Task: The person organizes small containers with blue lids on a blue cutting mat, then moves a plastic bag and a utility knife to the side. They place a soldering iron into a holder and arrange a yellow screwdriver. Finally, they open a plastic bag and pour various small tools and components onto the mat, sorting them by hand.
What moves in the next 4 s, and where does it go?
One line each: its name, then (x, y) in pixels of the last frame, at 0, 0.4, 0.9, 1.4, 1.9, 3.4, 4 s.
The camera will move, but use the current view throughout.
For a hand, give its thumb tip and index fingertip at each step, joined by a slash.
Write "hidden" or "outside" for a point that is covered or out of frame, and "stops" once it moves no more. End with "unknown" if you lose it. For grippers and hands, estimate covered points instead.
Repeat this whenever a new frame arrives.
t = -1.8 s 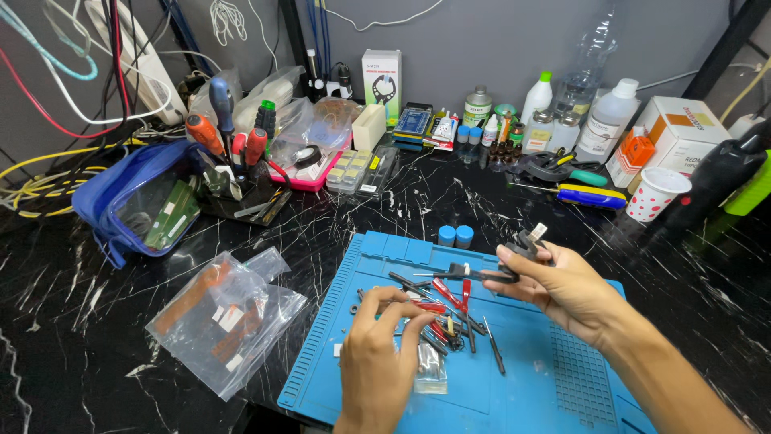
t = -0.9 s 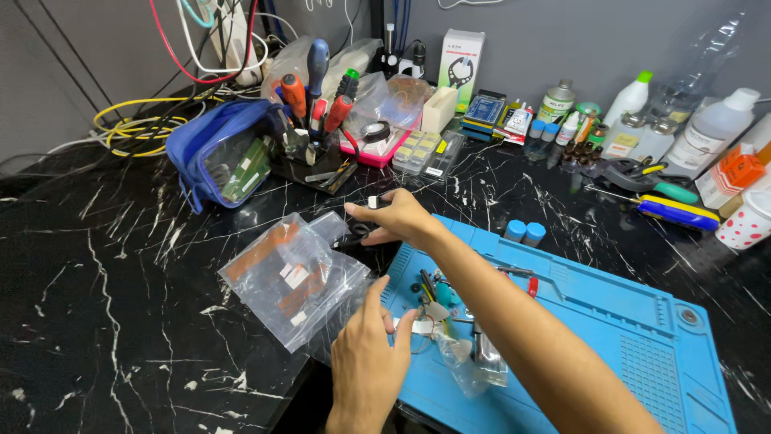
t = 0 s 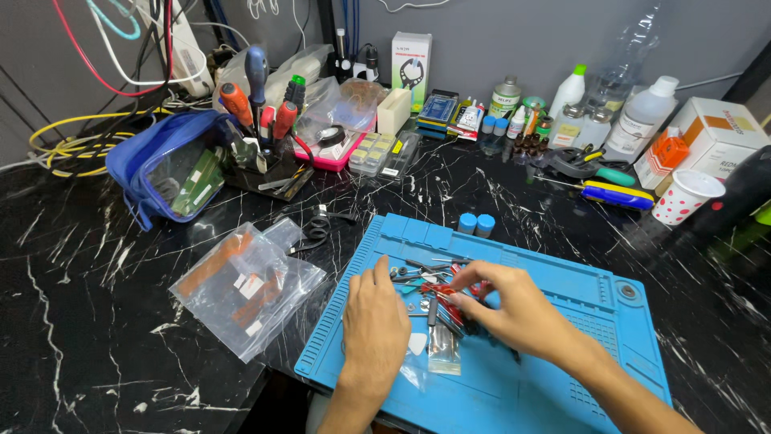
small red-handled screwdriver: (441, 291) (452, 281) (466, 269) (578, 271) (589, 292) (559, 243) (530, 243)
left hand: (393, 294)/(383, 258) (406, 297)/(391, 266) (425, 294)/(426, 279) (500, 300)/(533, 277) (549, 293)/(569, 287) (556, 267)/(559, 230) (545, 269)/(540, 247)
right hand: (453, 299)/(451, 294) (422, 287)/(424, 284) (466, 252)/(458, 255) (579, 271)/(569, 265) (603, 294)/(596, 280) (580, 243)/(593, 225) (542, 260)/(540, 251)

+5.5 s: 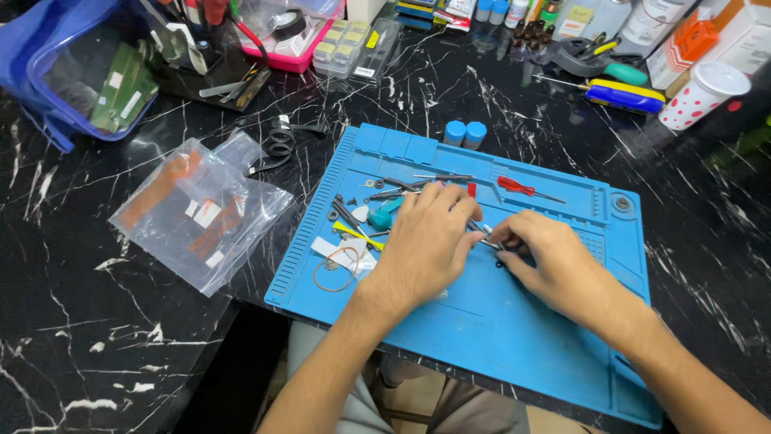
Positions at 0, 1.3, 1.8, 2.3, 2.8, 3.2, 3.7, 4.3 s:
small red-handled screwdriver: (520, 188) (520, 188) (520, 188) (531, 189) (542, 190) (539, 177) (603, 192) (590, 205)
thin black screwdriver: (488, 240) (598, 211) (594, 212) (596, 211) (590, 200) (596, 207) (582, 242) (582, 242)
left hand: (476, 235)/(475, 221) (549, 203)/(564, 203) (548, 209)/(565, 202) (552, 193)/(567, 190) (527, 185)/(545, 175) (527, 175)/(528, 173) (604, 196)/(603, 175) (575, 200)/(589, 199)
right hand: (498, 255)/(496, 246) (626, 210)/(617, 202) (618, 214)/(612, 208) (624, 214)/(617, 203) (617, 203)/(613, 199) (625, 208)/(617, 202) (653, 189)/(638, 184) (643, 216)/(622, 213)

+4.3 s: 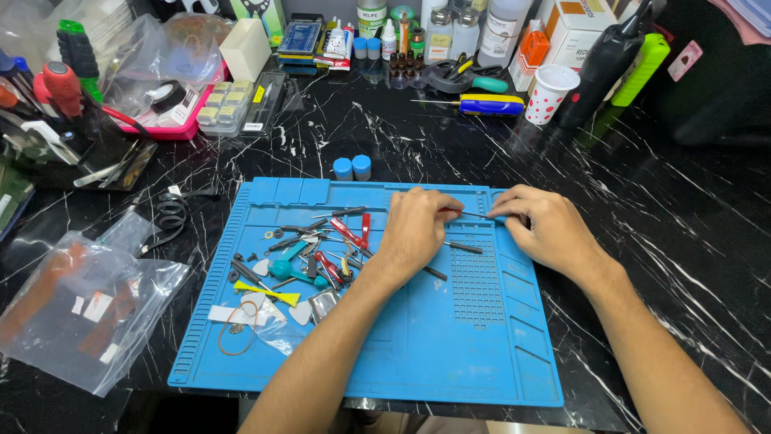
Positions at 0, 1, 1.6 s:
small red-handled screwdriver: (461, 213) (442, 215) (445, 217)
left hand: (450, 211)/(462, 208) (411, 216)/(430, 194) (443, 218)/(443, 205)

